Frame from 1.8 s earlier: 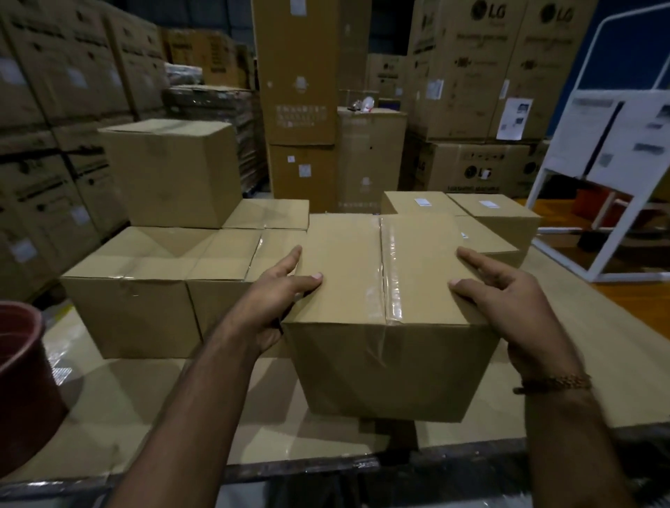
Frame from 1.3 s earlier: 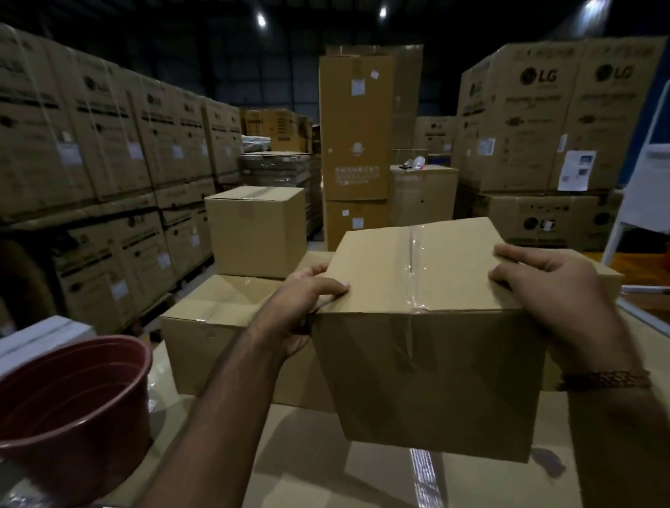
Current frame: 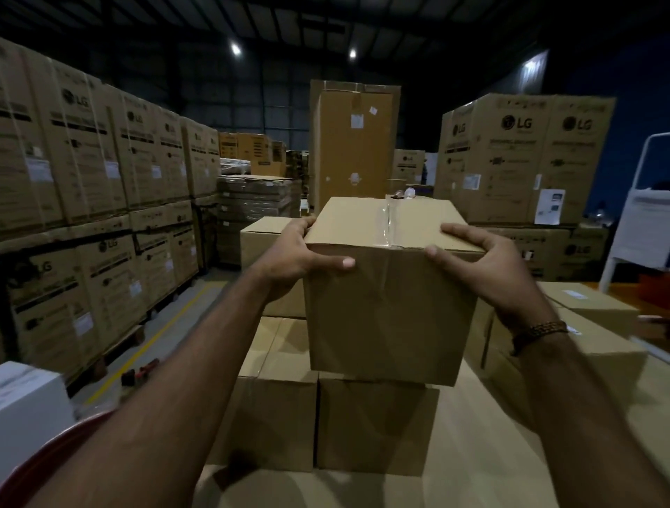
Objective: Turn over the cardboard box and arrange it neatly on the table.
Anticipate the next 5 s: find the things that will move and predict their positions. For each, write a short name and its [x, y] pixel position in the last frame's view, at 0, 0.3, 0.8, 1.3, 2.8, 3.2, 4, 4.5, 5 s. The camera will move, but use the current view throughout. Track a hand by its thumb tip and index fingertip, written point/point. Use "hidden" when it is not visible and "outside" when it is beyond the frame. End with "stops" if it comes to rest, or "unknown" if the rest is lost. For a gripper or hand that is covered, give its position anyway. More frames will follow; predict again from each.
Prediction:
plain taped cardboard box: [393, 288] [394, 274] [398, 268] [384, 268] [376, 269] stops
left hand: [351, 261]/[322, 219] [377, 244]/[343, 210] [369, 243]/[348, 220] [336, 255]/[335, 234] [334, 248]/[331, 229] [300, 249]/[293, 235] [256, 315]/[249, 312] [255, 315]/[251, 317] [252, 315]/[244, 314]
right hand: [431, 247]/[442, 222] [437, 245]/[447, 221] [430, 237]/[440, 222] [411, 238]/[420, 227] [396, 247]/[420, 224] [406, 261]/[427, 250] [395, 322]/[406, 311] [392, 328]/[404, 318] [392, 327]/[405, 317]

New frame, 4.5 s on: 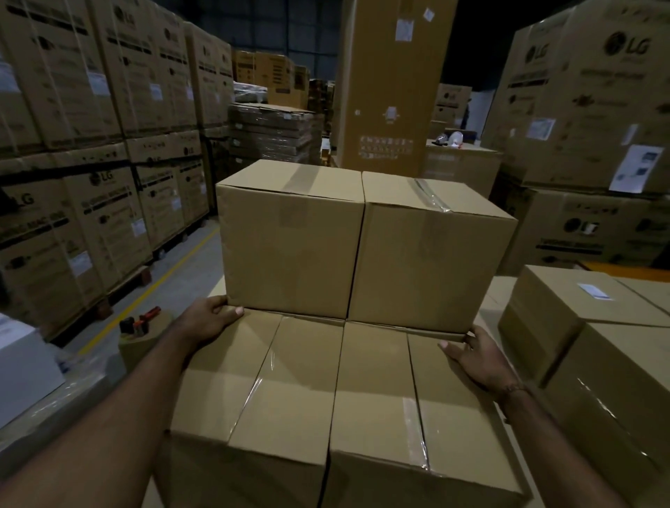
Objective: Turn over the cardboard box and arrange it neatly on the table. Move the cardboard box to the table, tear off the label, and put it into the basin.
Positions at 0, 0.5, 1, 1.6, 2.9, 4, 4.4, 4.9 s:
taped cardboard box: [618, 403] [618, 403] [618, 403] [618, 403] [618, 403] outside outside outside
left hand: [242, 308]/[238, 307] [239, 306]/[230, 300] [239, 307]/[222, 301] [325, 296]/[311, 282] outside outside outside/[651, 415] outside
right hand: [439, 345]/[455, 328] [439, 343]/[458, 326] [439, 340]/[459, 324] [480, 348]/[507, 325] outside outside outside outside

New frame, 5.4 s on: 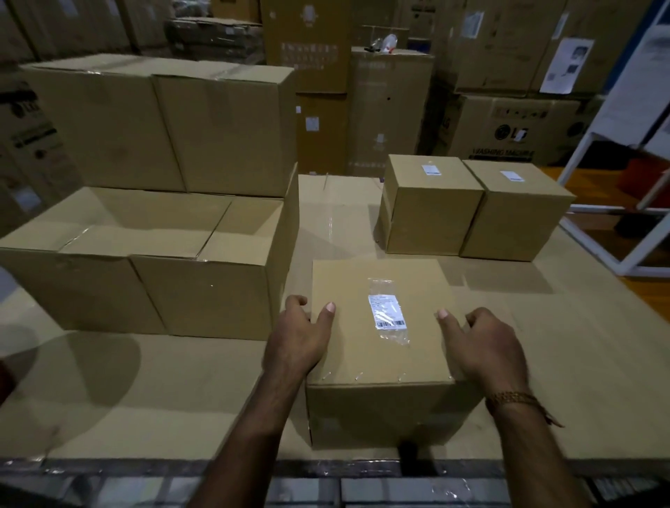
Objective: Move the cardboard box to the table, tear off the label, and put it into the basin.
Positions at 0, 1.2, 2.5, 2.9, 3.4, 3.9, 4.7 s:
taped cardboard box: [385, 351] [375, 358] [377, 361] [377, 360] [384, 358] [379, 364] [357, 355]
white barcode label with clear tape: [387, 312] [383, 312] [386, 311] [388, 309] [387, 305] [386, 308] [349, 292]
left hand: [330, 300]/[303, 296] [392, 319]/[361, 276] [392, 319]/[349, 270] [393, 318]/[348, 269] [397, 324]/[337, 259] [402, 338]/[342, 262] [337, 345]/[287, 254]
right hand: [444, 306]/[465, 329] [389, 283]/[390, 284] [399, 273]/[398, 278] [403, 265]/[400, 269] [396, 327]/[397, 304] [391, 328]/[401, 327] [344, 319]/[334, 304]

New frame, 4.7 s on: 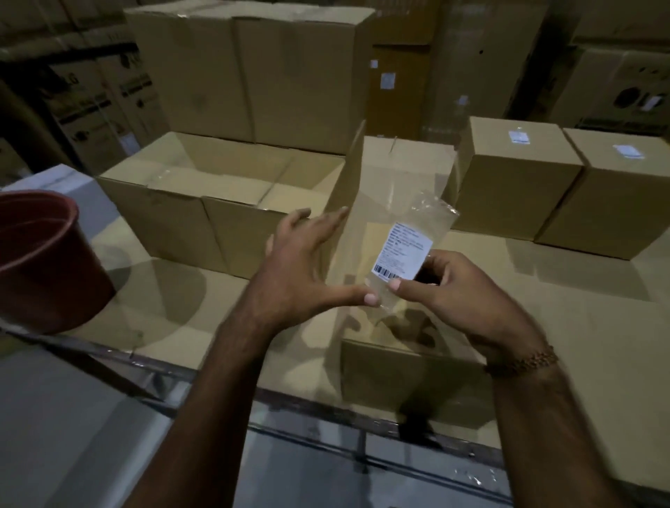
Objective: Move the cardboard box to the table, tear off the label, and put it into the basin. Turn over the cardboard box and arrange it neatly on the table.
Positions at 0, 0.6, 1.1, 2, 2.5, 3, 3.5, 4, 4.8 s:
taped cardboard box: [414, 351] [414, 351] [414, 351] [414, 351] [414, 351] [414, 351] [414, 351] [414, 351] [442, 326]
white barcode label with clear tape: [403, 255] [145, 247] [8, 222] [1, 244] outside hidden hidden hidden hidden
left hand: [382, 303]/[345, 207] [46, 280]/[49, 262] outside outside outside outside outside [93, 337]/[118, 307] [297, 313]/[311, 299]
right hand: [393, 280]/[385, 264] [156, 260]/[137, 255] [21, 227]/[29, 222] [11, 243]/[10, 236] [13, 218]/[26, 212] [2, 219]/[4, 220] [57, 292]/[63, 298] [225, 411]/[228, 406] [347, 302]/[380, 280]

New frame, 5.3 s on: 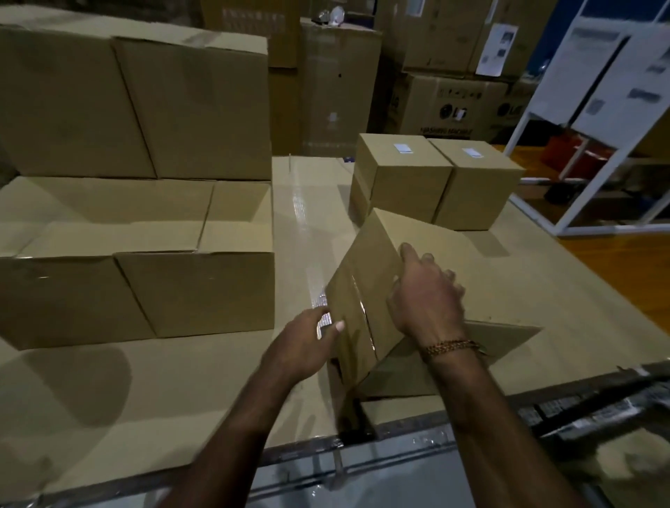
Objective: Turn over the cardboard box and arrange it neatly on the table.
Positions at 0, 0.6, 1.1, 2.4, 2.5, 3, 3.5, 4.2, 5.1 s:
taped cardboard box: [414, 309] [397, 295] [386, 309] [391, 321] [386, 340] [267, 338] [101, 223] [24, 128] [81, 173]
left hand: [342, 321]/[332, 308] [359, 291]/[327, 283] [359, 286]/[331, 257] [356, 370]/[320, 320] [334, 398]/[297, 344] outside outside outside outside
right hand: [397, 285]/[403, 251] [449, 246]/[449, 212] [456, 282]/[450, 257] [487, 360]/[488, 314] [486, 387]/[488, 335] [371, 476]/[385, 374] outside/[67, 151] outside outside

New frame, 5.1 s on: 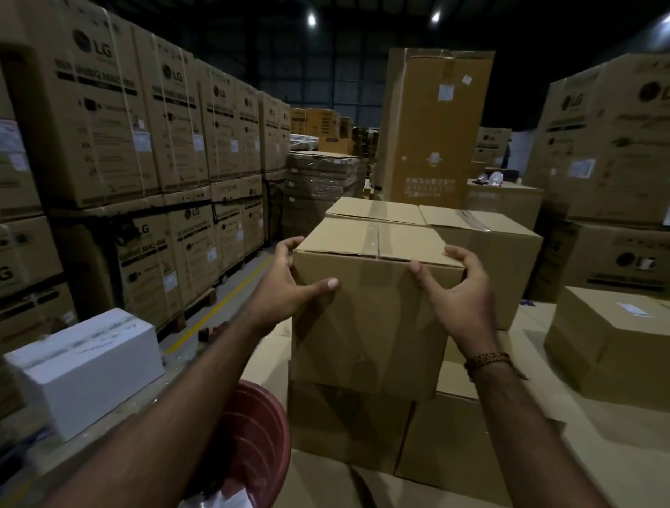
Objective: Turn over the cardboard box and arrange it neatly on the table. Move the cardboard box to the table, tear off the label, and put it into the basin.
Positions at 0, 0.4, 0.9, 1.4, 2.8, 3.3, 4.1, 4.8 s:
taped cardboard box: [372, 309] [370, 311] [366, 305] [362, 304] [334, 276] [334, 276] hidden hidden
left hand: [337, 283]/[303, 236] [331, 281]/[312, 254] [329, 271]/[313, 251] [325, 271]/[310, 253] outside outside outside [663, 333]/[643, 307]
right hand: [417, 263]/[448, 244] [403, 292]/[462, 253] [398, 285]/[454, 246] [393, 284]/[451, 247] outside outside outside outside

